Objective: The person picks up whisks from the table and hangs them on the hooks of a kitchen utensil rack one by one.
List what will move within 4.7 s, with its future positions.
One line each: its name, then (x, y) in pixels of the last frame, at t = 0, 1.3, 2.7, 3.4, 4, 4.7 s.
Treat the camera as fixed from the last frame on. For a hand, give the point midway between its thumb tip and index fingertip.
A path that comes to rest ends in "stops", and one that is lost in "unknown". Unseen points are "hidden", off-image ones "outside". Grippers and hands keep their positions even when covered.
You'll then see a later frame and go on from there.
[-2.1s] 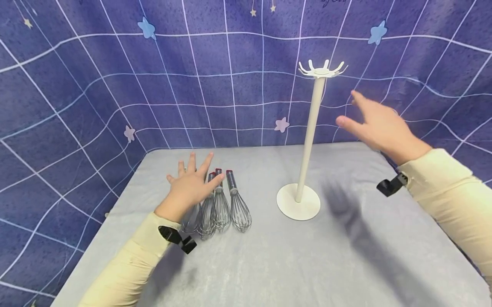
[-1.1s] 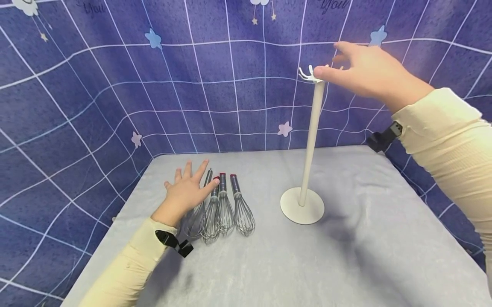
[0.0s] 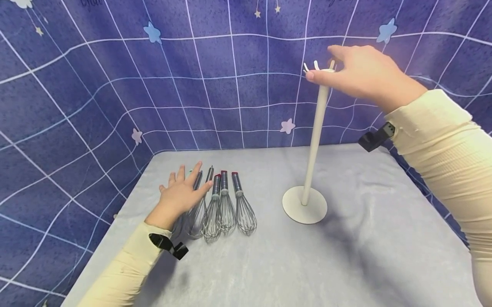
whisk with mint green handle: (183, 205) (183, 205) (183, 205) (179, 201) (171, 190) (171, 179)
left hand: (200, 170) (177, 174) (177, 183) (179, 184) (170, 173) (169, 161)

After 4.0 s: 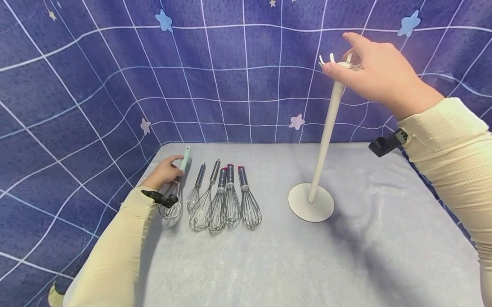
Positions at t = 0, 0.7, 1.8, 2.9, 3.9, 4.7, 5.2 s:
whisk with mint green handle: (178, 182) (178, 171) (203, 148) (240, 125) (254, 121) (268, 117) (280, 112)
left hand: (178, 165) (177, 154) (201, 129) (240, 104) (256, 100) (269, 96) (281, 93)

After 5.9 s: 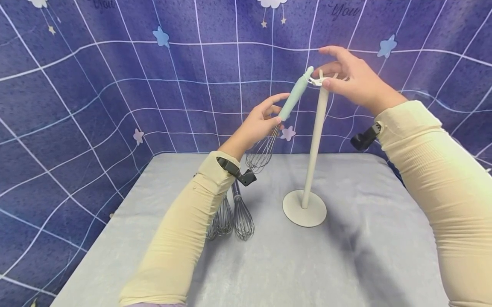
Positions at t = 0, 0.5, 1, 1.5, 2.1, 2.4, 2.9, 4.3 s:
whisk with mint green handle: (279, 122) (292, 128) (298, 127) (301, 124) stops
left hand: (280, 107) (287, 116) (288, 134) (277, 141) (229, 145) (219, 150) (203, 156) (189, 173)

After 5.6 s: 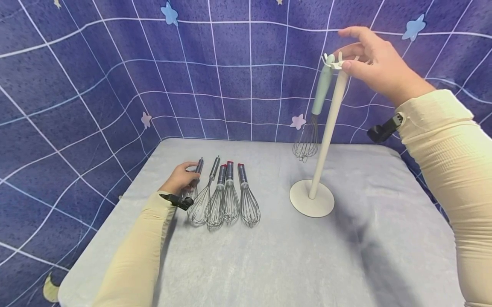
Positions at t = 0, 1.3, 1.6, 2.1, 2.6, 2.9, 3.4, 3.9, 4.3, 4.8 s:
small steel whisk: (194, 182) (190, 172) (190, 176) (192, 181) (192, 180) (192, 172) (202, 151) (221, 137) (238, 123) (260, 106)
left hand: (193, 169) (187, 162) (188, 167) (191, 173) (191, 170) (192, 162) (202, 140) (222, 125) (240, 110) (264, 94)

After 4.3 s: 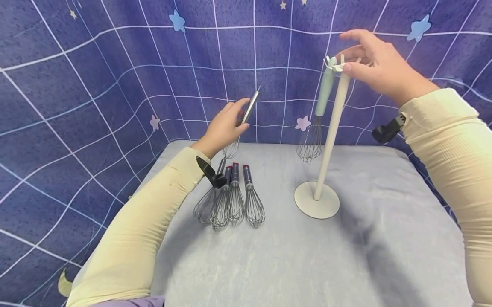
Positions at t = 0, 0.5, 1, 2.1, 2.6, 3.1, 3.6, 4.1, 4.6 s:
small steel whisk: (242, 125) (264, 109) (281, 99) (295, 109) (308, 116) (315, 115) stops
left hand: (244, 112) (267, 97) (287, 89) (300, 99) (307, 110) (309, 128) (297, 141) (259, 144) (231, 147)

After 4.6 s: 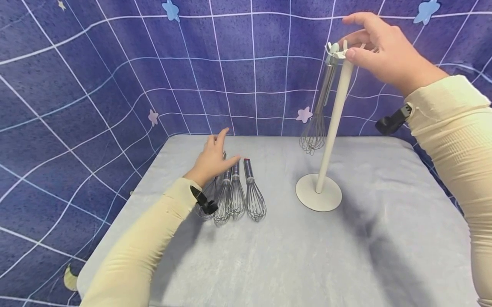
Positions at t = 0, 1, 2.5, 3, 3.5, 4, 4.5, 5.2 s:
long steel whisk with thin neck: (214, 186) (214, 186) (215, 182) (215, 182) (215, 182) (213, 181) (210, 176) (215, 156)
left hand: (230, 141) (218, 158) (216, 162) (216, 165) (215, 167) (213, 165) (209, 158) (215, 138)

